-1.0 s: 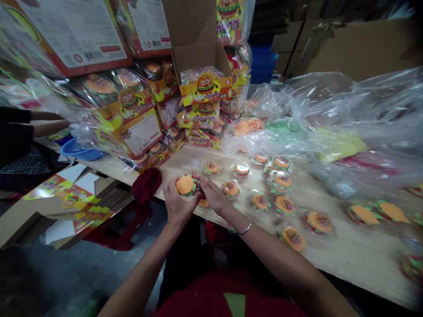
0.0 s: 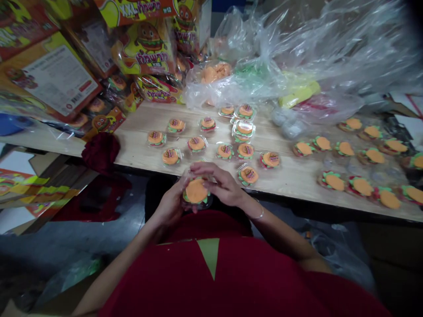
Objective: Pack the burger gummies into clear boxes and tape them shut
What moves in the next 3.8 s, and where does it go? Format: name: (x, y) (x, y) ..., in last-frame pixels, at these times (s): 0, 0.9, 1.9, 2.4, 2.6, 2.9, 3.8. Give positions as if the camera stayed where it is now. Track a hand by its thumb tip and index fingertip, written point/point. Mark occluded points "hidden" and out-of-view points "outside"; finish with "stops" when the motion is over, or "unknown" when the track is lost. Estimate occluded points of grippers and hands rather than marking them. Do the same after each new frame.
burger gummy in clear box: (196, 192) (197, 210) (202, 207) (201, 224) (202, 228) stops
left hand: (193, 179)/(199, 176) (190, 199)/(196, 194) (199, 234)/(214, 236) (194, 210)/(196, 214) (195, 215)/(195, 222) (197, 214)/(196, 220) (206, 211)/(197, 218)
right hand: (203, 185)/(193, 174) (209, 201)/(202, 197) (210, 197)/(210, 201) (210, 212)/(211, 216) (213, 217)/(213, 221) (218, 225)/(212, 222) (212, 215)/(213, 217)

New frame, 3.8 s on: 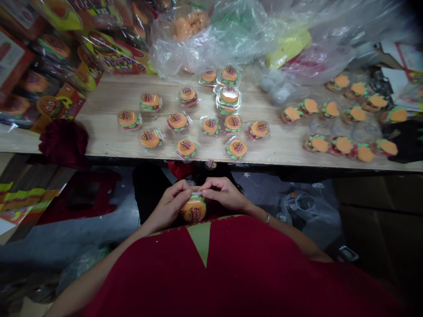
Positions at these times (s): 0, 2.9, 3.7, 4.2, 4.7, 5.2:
burger gummy in clear box: (194, 207) (250, 172) (223, 171) (205, 178) (204, 193) (217, 195)
left hand: (194, 191)/(186, 199) (254, 153)/(241, 159) (223, 150)/(212, 157) (214, 158)/(204, 163) (211, 170)/(210, 179) (213, 190)/(217, 181)

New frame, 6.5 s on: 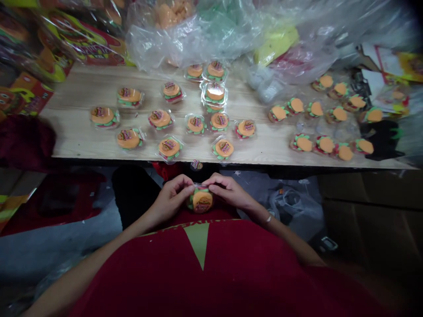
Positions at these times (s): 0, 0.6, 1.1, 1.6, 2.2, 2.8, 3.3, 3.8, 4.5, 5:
burger gummy in clear box: (202, 200) (199, 202) (201, 204) (198, 205) (198, 205) (195, 202) (191, 190) (179, 172) (175, 153) (147, 144)
left hand: (197, 187)/(194, 191) (196, 187)/(190, 192) (196, 189)/(194, 195) (193, 191)/(188, 199) (189, 192)/(183, 199) (188, 190)/(182, 197) (184, 179)/(178, 184) (170, 161)/(164, 166) (154, 148)/(153, 154) unknown
right hand: (207, 189)/(204, 190) (206, 189)/(205, 192) (206, 189)/(207, 192) (199, 198)/(196, 194) (190, 197)/(194, 195) (200, 190)/(202, 192) (196, 175)/(198, 180) (192, 166)/(191, 163) (166, 169)/(167, 177) (289, 143)/(275, 150)

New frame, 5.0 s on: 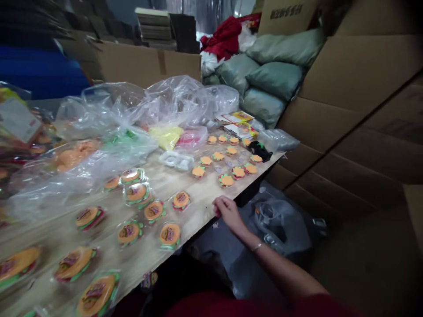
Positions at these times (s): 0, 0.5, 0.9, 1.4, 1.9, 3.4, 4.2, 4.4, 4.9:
right hand: (213, 200)/(211, 208) outside outside outside outside outside outside outside (154, 296)/(163, 293)

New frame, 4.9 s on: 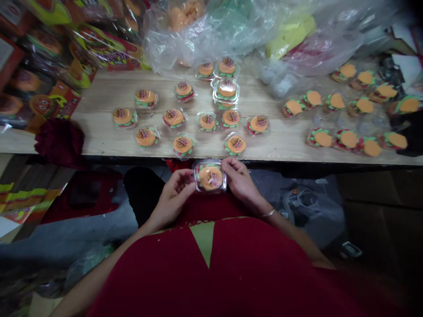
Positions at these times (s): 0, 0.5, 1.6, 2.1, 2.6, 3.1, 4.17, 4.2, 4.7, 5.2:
burger gummy in clear box: (210, 177) (209, 175) (213, 199) (214, 202) (208, 188) (203, 149) (202, 141) stops
left hand: (199, 182)/(197, 177) (196, 184)/(190, 181) (204, 192)/(203, 193) (207, 193)/(207, 196) (199, 174)/(196, 180) (205, 156)/(208, 143) unknown
right hand: (219, 164)/(220, 168) (222, 171)/(223, 171) (208, 189)/(208, 191) (210, 191)/(212, 195) (216, 175)/(215, 178) (221, 154)/(218, 155) (280, 146)/(275, 146) (279, 146)/(275, 146) (281, 149)/(276, 149) (282, 149)/(277, 150)

